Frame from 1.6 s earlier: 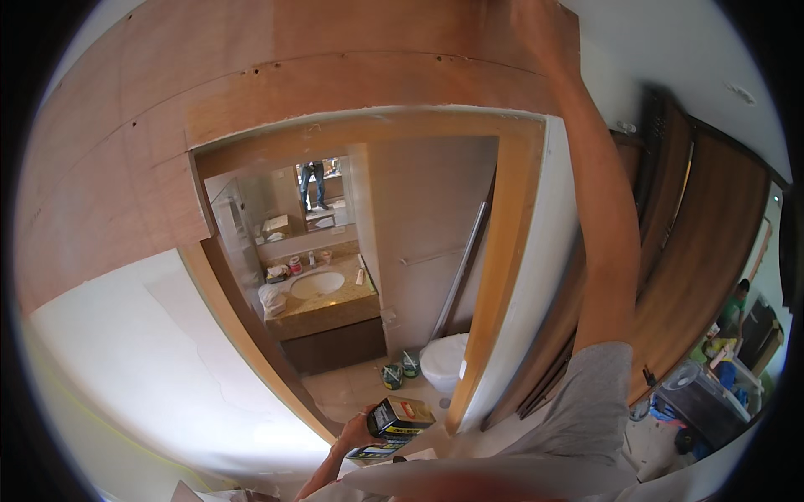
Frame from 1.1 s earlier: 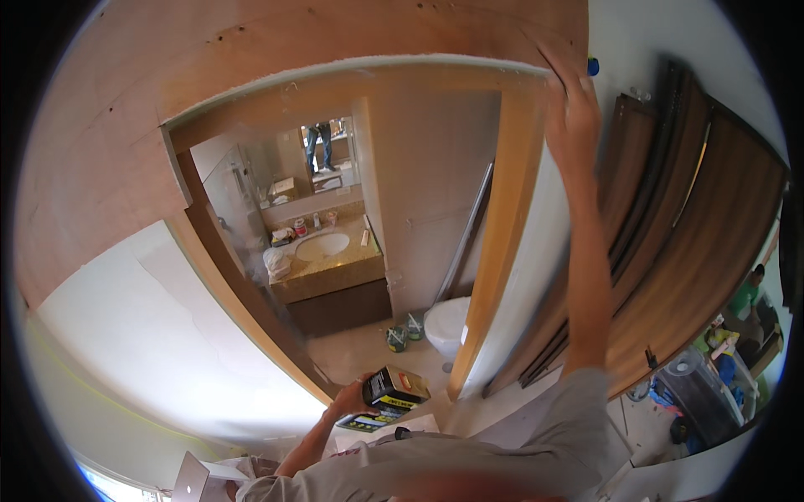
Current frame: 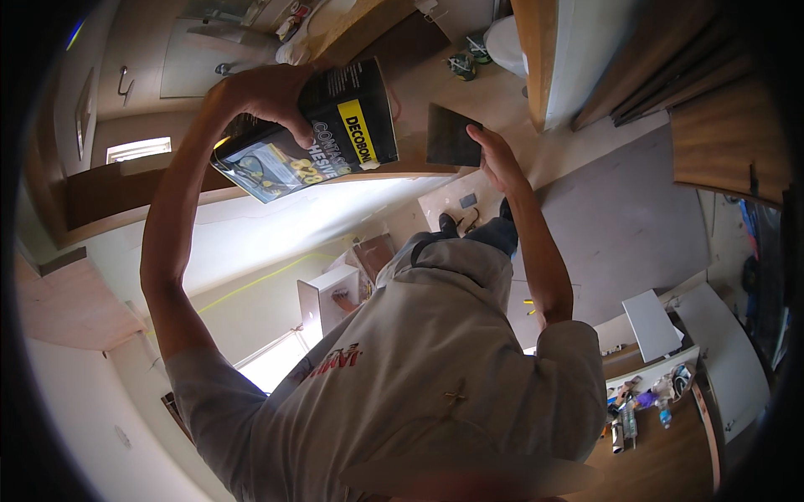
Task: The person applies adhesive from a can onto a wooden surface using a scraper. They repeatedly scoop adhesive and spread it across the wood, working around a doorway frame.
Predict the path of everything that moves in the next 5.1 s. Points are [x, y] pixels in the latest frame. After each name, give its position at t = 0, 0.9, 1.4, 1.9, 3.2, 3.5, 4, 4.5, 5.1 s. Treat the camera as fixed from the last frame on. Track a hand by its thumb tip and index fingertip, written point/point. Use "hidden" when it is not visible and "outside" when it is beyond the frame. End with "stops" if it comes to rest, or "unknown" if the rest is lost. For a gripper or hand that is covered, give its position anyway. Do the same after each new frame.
black and yellow adhesive can: [308, 133] [307, 125] [307, 123] [309, 120] [302, 129] [303, 130] [322, 139] [362, 156] [388, 160]
flat black scraper: [454, 136] [432, 150] [432, 148] [433, 148] [428, 149] [430, 149] [444, 149] [475, 150] [481, 174]
left hand: [298, 147]/[332, 72] [298, 138]/[339, 65] [299, 138]/[342, 68] [301, 137]/[343, 68] [286, 148]/[327, 71] [285, 149]/[324, 75] [303, 165]/[325, 90] [344, 191]/[347, 122] [372, 198]/[363, 138]
right hand: [470, 125]/[464, 131] [447, 136]/[439, 143] [447, 134]/[436, 139] [446, 136]/[436, 144] [440, 134]/[431, 136] [441, 135]/[430, 134] [459, 135]/[446, 132] [487, 134]/[477, 133] [478, 150]/[472, 149]

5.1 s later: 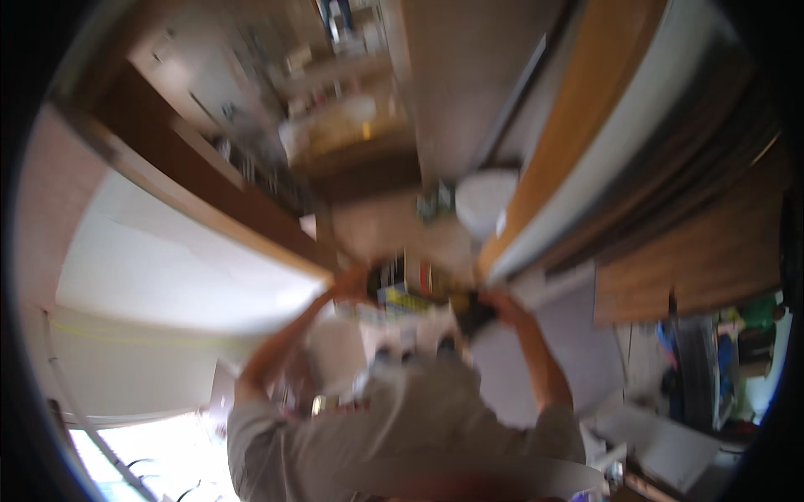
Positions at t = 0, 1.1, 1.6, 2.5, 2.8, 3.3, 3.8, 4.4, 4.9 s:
black and yellow adhesive can: [404, 284] [382, 304] [386, 315] [380, 317] [381, 315] [374, 313] stops
left hand: [381, 312]/[387, 257] [371, 319]/[386, 278] [375, 332]/[378, 289] [370, 333]/[370, 292] [372, 332]/[371, 290] [366, 331]/[358, 290] [365, 331]/[361, 290] [368, 334]/[362, 294] [363, 327]/[358, 288]

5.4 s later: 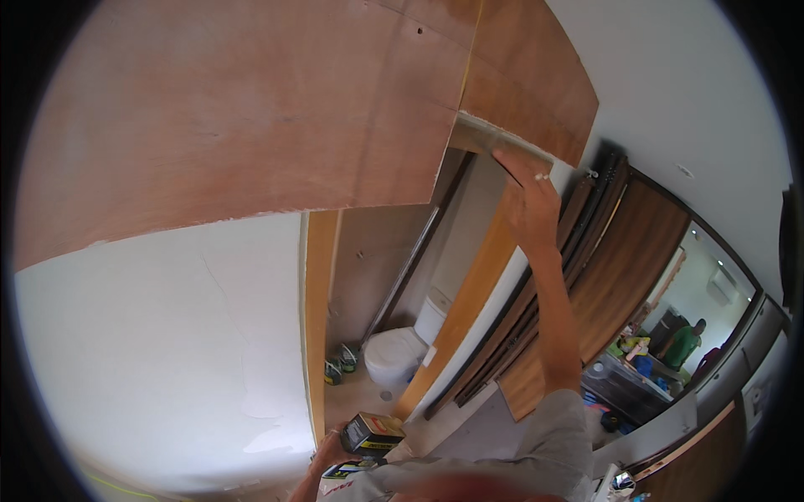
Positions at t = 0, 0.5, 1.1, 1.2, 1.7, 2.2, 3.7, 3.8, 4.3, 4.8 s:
flat black scraper: [491, 142] outside outside outside [492, 54] [503, 34] outside outside outside [425, 3]
right hand: [513, 176]/[498, 153] outside outside outside [526, 89]/[514, 55] [529, 71]/[517, 44] outside outside outside [479, 45]/[454, 17]

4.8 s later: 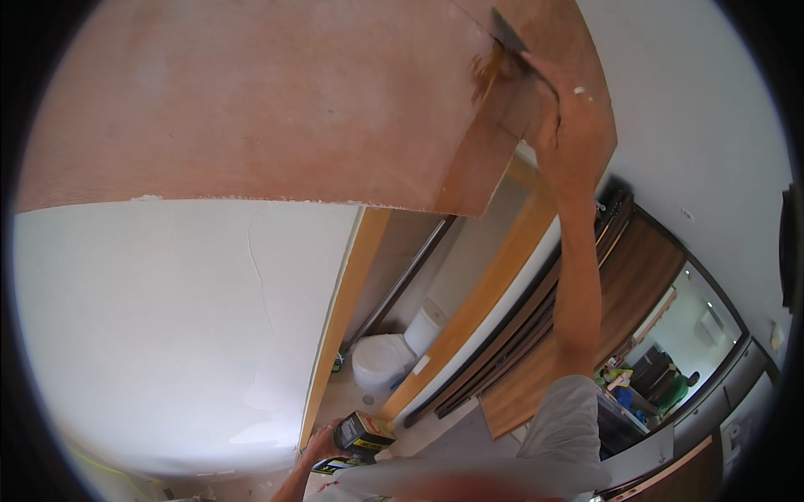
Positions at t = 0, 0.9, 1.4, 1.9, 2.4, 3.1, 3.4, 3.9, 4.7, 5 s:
flat black scraper: [510, 40] [538, 68] [512, 59] [436, 258] [573, 145] [547, 106] [533, 166] [455, 244] [459, 295] [440, 348]
right hand: [546, 88]/[533, 59] [559, 133]/[554, 88] [534, 113]/[523, 81] [465, 281]/[453, 259] [581, 166]/[578, 147] [570, 147]/[564, 126] [548, 192]/[543, 171] [469, 272]/[462, 250] [470, 305]/[469, 287] [466, 347]/[452, 344]

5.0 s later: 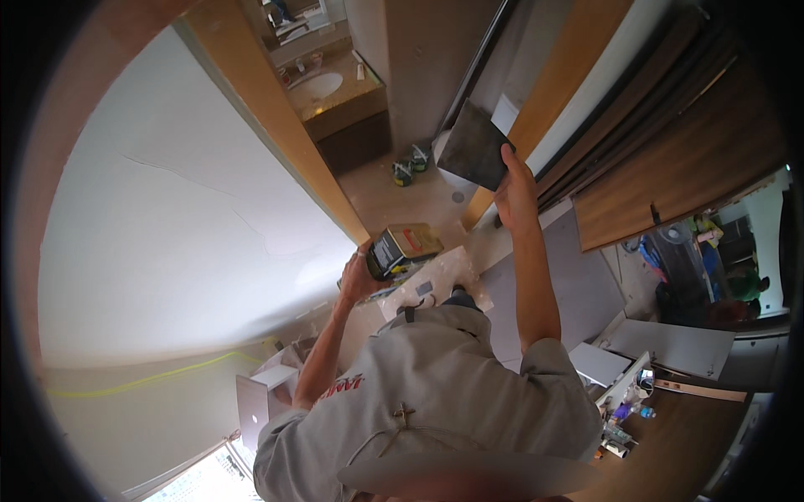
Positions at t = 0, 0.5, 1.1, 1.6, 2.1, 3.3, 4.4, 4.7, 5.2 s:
black and yellow adhesive can: [398, 255] [406, 247] [406, 249] [389, 258] [396, 261] [434, 235] [438, 229] stops
flat black scraper: [475, 147] hidden hidden [486, 60] [474, 260] [464, 266] [459, 263] [459, 264] [453, 266]
left hand: [390, 282]/[373, 240] [405, 271]/[384, 230] [404, 271]/[385, 232] [389, 277]/[361, 241] [386, 276]/[396, 228] [436, 242]/[437, 195] [443, 238]/[436, 190] [445, 238]/[437, 191] [451, 240]/[442, 189]

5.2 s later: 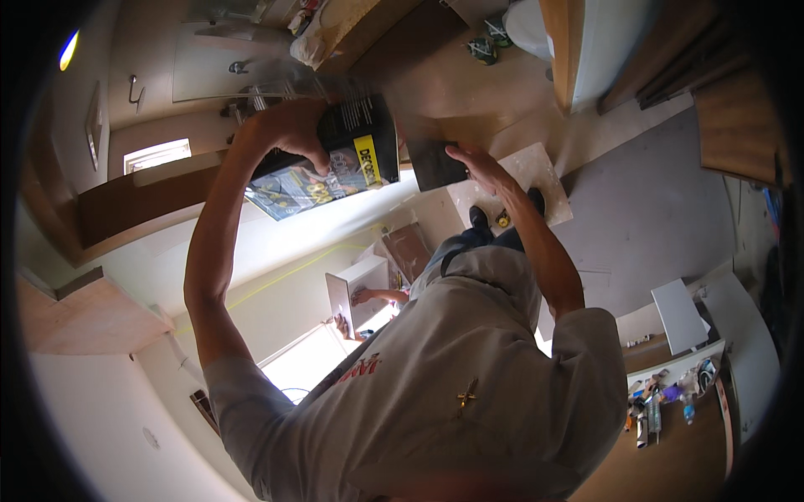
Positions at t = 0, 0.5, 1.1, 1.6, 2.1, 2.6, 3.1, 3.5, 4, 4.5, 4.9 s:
black and yellow adhesive can: [327, 156] [328, 155] [327, 159] [327, 160] [328, 164] [359, 186] [374, 193] [374, 199] [378, 201] [390, 187] [385, 188]
flat black scraper: [437, 164] [438, 165] [438, 163] [438, 161] [442, 157] [454, 149] [461, 150] [452, 150] hidden [45, 288] [39, 305]
left hand: [317, 174]/[344, 104] [318, 174]/[345, 105] [318, 177]/[341, 107] [316, 177]/[337, 110] [313, 190]/[324, 126] [352, 223]/[333, 163] [371, 227]/[349, 176] [379, 225]/[352, 182] [381, 220]/[358, 182] [394, 203]/[373, 167] [392, 201]/[366, 167]
right hand: [446, 149]/[447, 141] [444, 149]/[443, 152] [444, 148]/[439, 149] [445, 145]/[439, 146] [448, 141]/[442, 142] [455, 129]/[449, 130] [464, 135]/[458, 136] [439, 130]/[437, 131] unknown

